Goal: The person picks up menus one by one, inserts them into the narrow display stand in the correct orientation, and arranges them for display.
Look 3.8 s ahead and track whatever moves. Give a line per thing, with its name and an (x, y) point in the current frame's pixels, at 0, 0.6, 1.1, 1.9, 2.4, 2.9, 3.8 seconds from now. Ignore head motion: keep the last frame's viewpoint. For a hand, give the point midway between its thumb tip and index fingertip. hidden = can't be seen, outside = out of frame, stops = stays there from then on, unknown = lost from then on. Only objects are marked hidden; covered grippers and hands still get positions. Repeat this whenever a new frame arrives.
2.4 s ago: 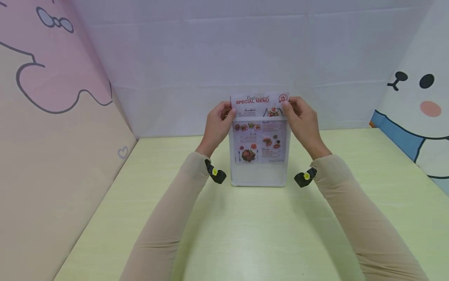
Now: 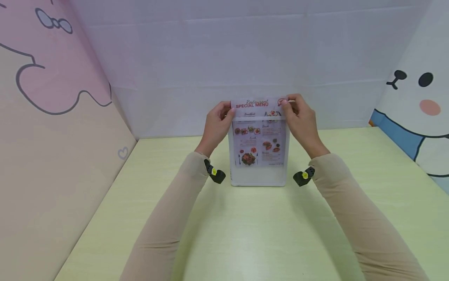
printed special menu sheet: (259, 133) (259, 135) (258, 136) (258, 136) (259, 136) (260, 140) (260, 150)
left hand: (235, 107) (235, 107) (234, 107) (234, 107) (234, 105) (233, 108) (237, 116)
right hand: (282, 101) (283, 103) (282, 104) (285, 101) (285, 99) (285, 103) (285, 112)

